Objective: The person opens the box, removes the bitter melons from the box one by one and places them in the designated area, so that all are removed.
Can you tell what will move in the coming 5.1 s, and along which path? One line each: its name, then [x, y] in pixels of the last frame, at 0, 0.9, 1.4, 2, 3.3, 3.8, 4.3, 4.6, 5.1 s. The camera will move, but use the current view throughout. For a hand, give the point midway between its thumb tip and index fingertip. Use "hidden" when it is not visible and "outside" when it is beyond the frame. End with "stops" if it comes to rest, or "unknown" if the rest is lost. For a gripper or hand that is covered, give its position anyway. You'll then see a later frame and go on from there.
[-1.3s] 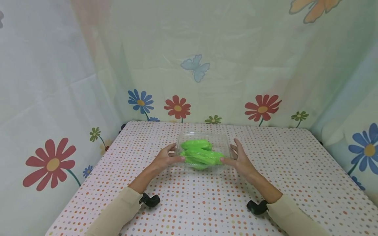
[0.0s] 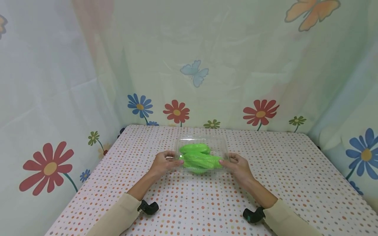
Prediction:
left hand: [188, 157] [187, 164] [187, 166] [181, 155] [187, 146] stops
right hand: [232, 157] [234, 166] [233, 168] [238, 146] [237, 127] [236, 132] [232, 137] [231, 138] [231, 140]

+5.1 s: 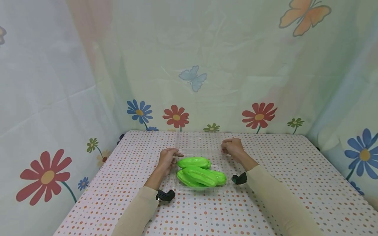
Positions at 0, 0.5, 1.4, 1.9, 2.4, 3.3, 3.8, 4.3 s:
green bitter melon: [200, 176] [200, 176] [200, 176] [200, 176] [191, 174] stops
right hand: [231, 143] [232, 142] [210, 148] [200, 167] [196, 175] [197, 174] [197, 173] [194, 172]

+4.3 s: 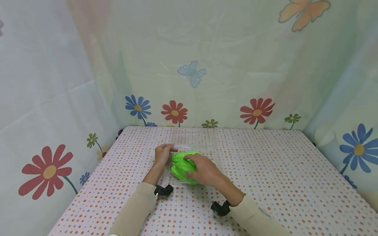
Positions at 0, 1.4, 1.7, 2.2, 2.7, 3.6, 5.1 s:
green bitter melon: [191, 168] [194, 157] [194, 155] [198, 152] [208, 143] [222, 140] [230, 150]
right hand: [193, 167] [196, 152] [197, 151] [201, 148] [212, 138] [227, 135] [236, 148]

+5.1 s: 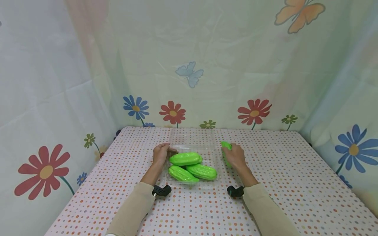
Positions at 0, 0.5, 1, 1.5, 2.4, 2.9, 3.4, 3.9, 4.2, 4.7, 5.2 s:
right hand: [233, 148] [233, 153] [236, 147] [234, 142] [219, 134] [199, 141] [187, 153] [187, 159] stops

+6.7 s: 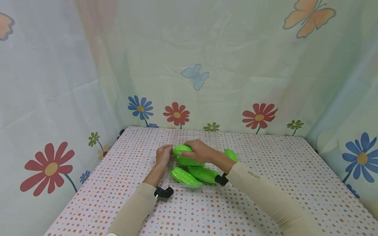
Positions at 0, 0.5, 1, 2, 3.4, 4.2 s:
green bitter melon: [186, 151] [189, 148] [196, 143] [221, 138] [241, 146] [243, 156]
right hand: [190, 153] [192, 146] [201, 139] [229, 131] [252, 138] [255, 147]

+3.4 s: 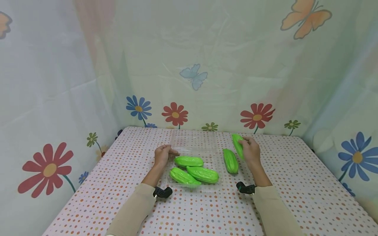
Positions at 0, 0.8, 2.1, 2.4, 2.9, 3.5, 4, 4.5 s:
green bitter melon: [239, 146] [241, 156] [241, 162] stops
right hand: [251, 138] [253, 147] [249, 150] [249, 150] [250, 148] [250, 141] [247, 136] [243, 132]

